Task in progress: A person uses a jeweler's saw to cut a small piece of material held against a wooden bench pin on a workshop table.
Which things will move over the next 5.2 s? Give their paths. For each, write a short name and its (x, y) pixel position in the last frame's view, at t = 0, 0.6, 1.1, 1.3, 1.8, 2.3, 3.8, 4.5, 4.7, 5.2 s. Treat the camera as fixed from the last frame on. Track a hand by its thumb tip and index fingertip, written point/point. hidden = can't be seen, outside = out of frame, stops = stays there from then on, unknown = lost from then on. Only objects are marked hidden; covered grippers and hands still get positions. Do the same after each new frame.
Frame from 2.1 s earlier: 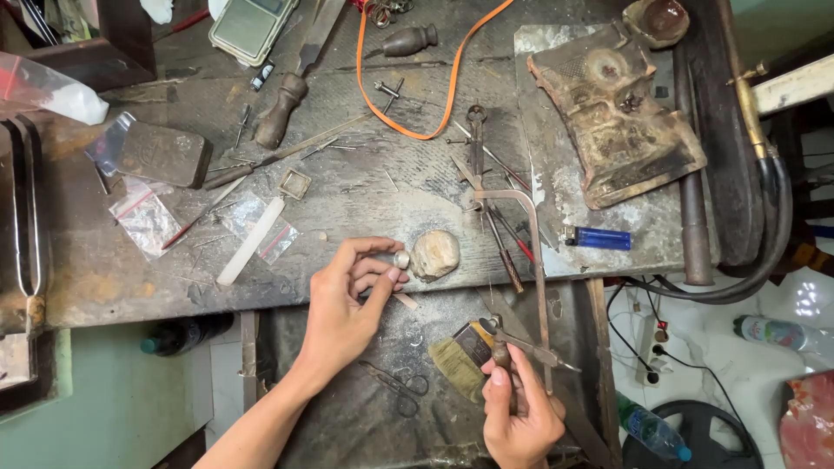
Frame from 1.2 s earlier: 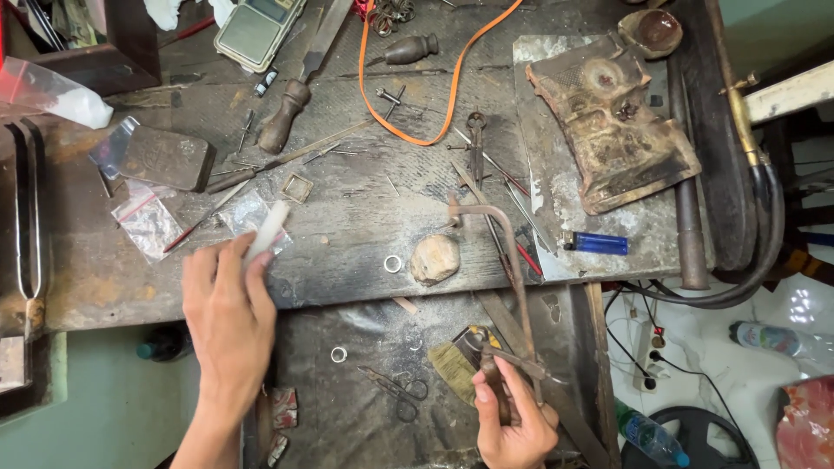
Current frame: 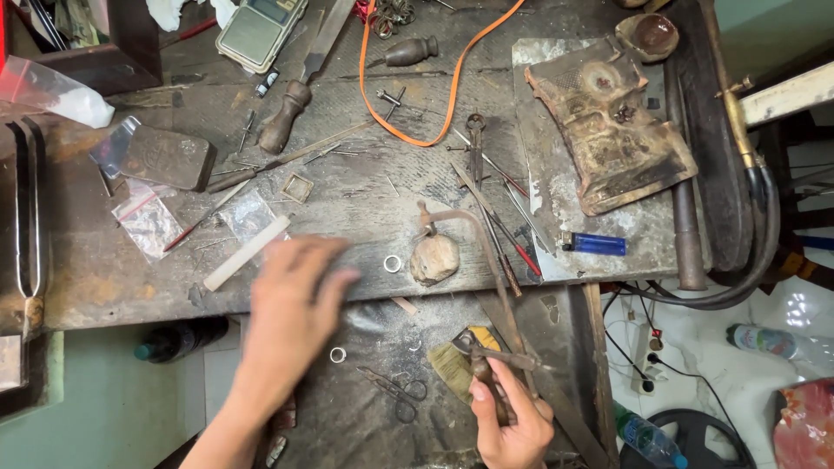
jeweler's saw: (504, 302) (487, 294) (462, 278) (463, 274) (458, 275) (465, 301) (461, 278) (460, 283) (473, 305) (459, 277)
small silver ring: (392, 263) (404, 263) stops
left hand: (348, 271)/(339, 239) (409, 275)/(414, 258) (407, 271)/(412, 265) (406, 269)/(411, 267) (406, 268)/(408, 274) (407, 268)/(409, 268) (408, 268)/(406, 274) stops
right hand: (479, 388)/(494, 363) (469, 388)/(488, 357) (447, 359)/(453, 331) (447, 356)/(450, 327) (440, 356)/(445, 328) (454, 387)/(455, 356) (448, 355)/(451, 325) (452, 365)/(454, 333) (464, 386)/(465, 349) (445, 361)/(448, 326)

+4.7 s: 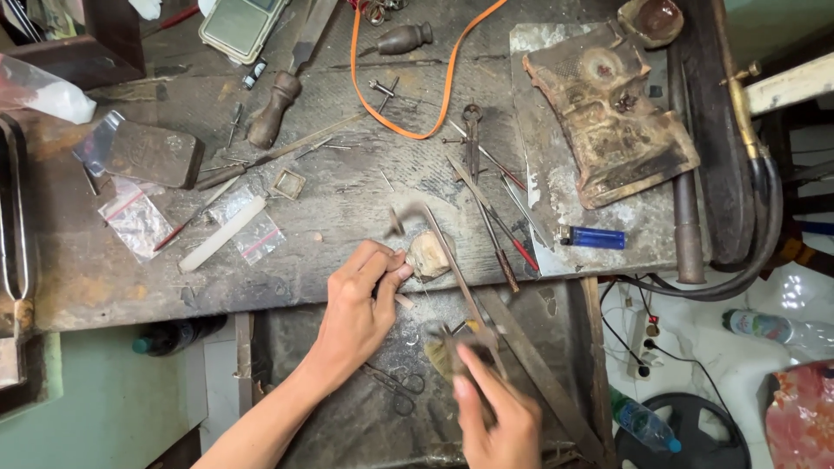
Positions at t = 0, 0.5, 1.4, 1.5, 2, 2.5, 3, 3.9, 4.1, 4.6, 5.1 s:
jeweler's saw: (469, 302) (454, 273) (457, 276) (461, 303) (456, 282) (458, 305) (455, 285) (461, 304) (454, 285) (462, 292) (452, 280)
right hand: (461, 384)/(461, 346) (442, 359)/(444, 324) (446, 366)/(449, 332) (451, 387)/(452, 354) (441, 366)/(445, 331) (443, 390)/(449, 355) (438, 370)/(445, 336) (457, 389)/(454, 361) (443, 371)/(445, 337) (460, 379)/(456, 345) (441, 365)/(442, 333)

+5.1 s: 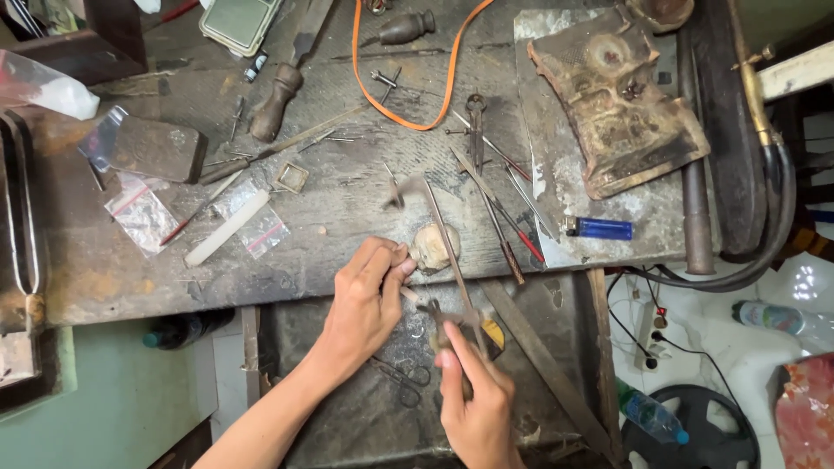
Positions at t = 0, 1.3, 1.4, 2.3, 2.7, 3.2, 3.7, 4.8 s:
jeweler's saw: (457, 274) (463, 299) (463, 290) (458, 299) (462, 294) (519, 276) (528, 278) (532, 276)
left hand: (405, 261)/(400, 273) (404, 260)/(397, 272) (405, 259)/(397, 275) (404, 259)/(398, 273) (404, 260)/(400, 272) (407, 261)/(402, 265) (401, 261)/(408, 241) (402, 269)/(399, 237)
right hand: (446, 358)/(447, 326) (451, 384)/(454, 353) (452, 372)/(453, 340) (450, 383)/(453, 355) (448, 374)/(451, 342) (492, 357)/(501, 334) (495, 361)/(506, 340) (494, 360)/(506, 339)

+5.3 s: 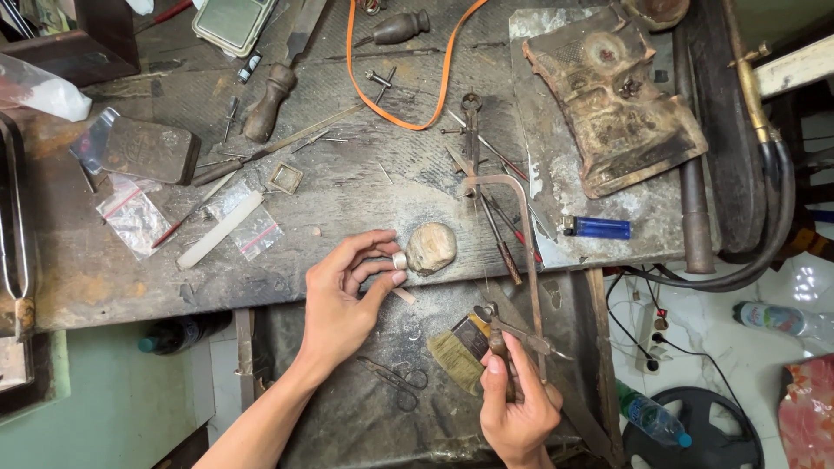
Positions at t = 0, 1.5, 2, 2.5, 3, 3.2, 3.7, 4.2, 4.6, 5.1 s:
jeweler's saw: (532, 274) (535, 276) (527, 280) (483, 292) (449, 304) (446, 308) (434, 307) (481, 286) (503, 282) (509, 280)
small silver ring: (400, 261) (387, 256) (384, 256) (384, 256) (384, 256) (384, 256) (384, 256) (384, 256) (397, 254) (406, 245)
white wax candle stick: (219, 231) (219, 231) (219, 231) (229, 228) (400, 349) (402, 351) (344, 299) (212, 220) stops
left hand: (401, 273)/(393, 237) (371, 270)/(387, 251) (284, 232)/(280, 199) (227, 233)/(229, 217) (404, 343)/(419, 324) (408, 342)/(425, 327) (349, 285)/(361, 266) (286, 238)/(291, 213) (400, 261)/(402, 245) (411, 255)/(401, 218)
right hand: (494, 361)/(506, 338) (497, 363)/(509, 338) (491, 366)/(504, 343) (471, 373)/(484, 353) (459, 378)/(465, 366) (454, 380)/(460, 363) (446, 381)/(455, 360) (466, 371)/(479, 348) (475, 371)/(491, 347) (480, 369)/(495, 346)

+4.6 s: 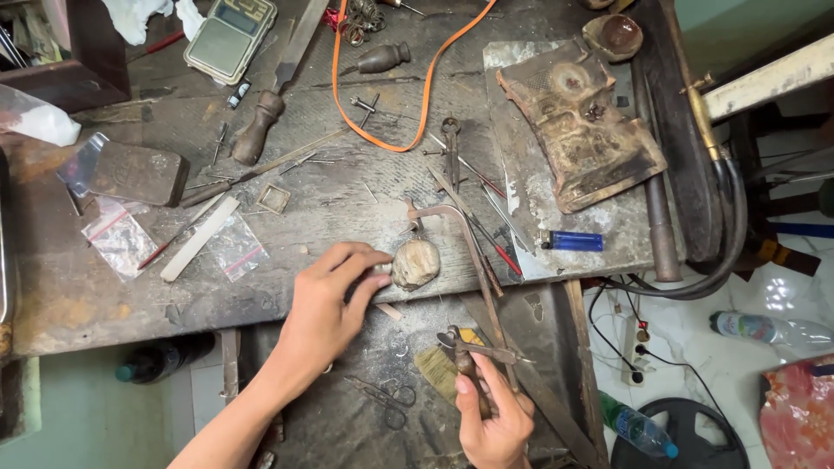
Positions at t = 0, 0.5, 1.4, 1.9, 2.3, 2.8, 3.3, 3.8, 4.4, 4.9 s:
jeweler's saw: (486, 294) (492, 293) (490, 290) (489, 291) (488, 291) (491, 293) (507, 285) (440, 286) (424, 276) (437, 307)
left hand: (386, 276)/(388, 260) (397, 269)/(387, 234) (387, 273)/(383, 259) (389, 273)/(388, 265) (386, 273)/(386, 261) (385, 272)/(385, 244) (397, 277)/(399, 261) (391, 283)/(394, 267) (387, 276)/(389, 274) (386, 274)/(388, 275)
right hand: (461, 382)/(477, 358) (467, 381)/(480, 357) (463, 380)/(477, 354) (462, 380)/(478, 354) (465, 381)/(477, 353) (466, 381)/(479, 354) (468, 379)/(515, 329) (434, 376)/(435, 356) (422, 355)/(423, 326) (434, 392)/(435, 366)

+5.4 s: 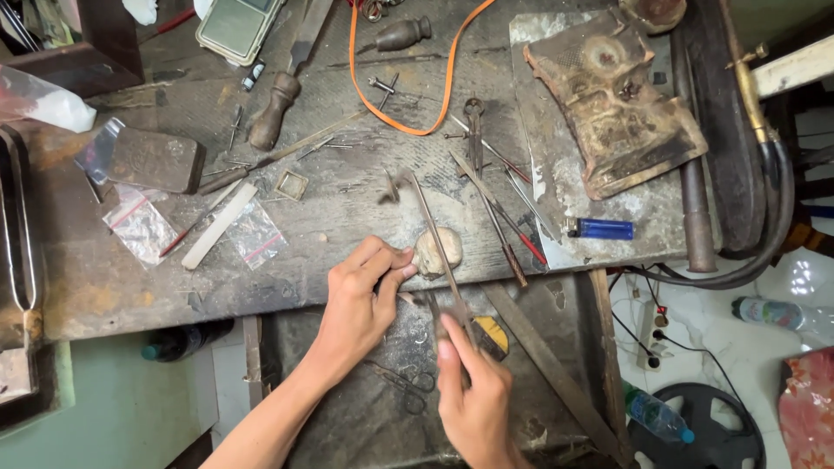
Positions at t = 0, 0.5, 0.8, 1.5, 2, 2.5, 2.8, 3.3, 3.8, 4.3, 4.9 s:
jeweler's saw: (446, 267) (451, 291) (446, 273) (448, 275) (458, 289) (448, 281) (444, 260) (459, 299) (442, 259) (454, 296) (459, 293)
right hand: (444, 351)/(442, 318) (449, 374)/(449, 342) (444, 357)/(444, 324) (442, 357)/(442, 322) (455, 376)/(454, 342) (446, 366)/(444, 331) (444, 343)/(441, 309) (461, 390)/(458, 357) (442, 342)/(442, 308) (452, 385)/(452, 353) (456, 384)/(457, 352)

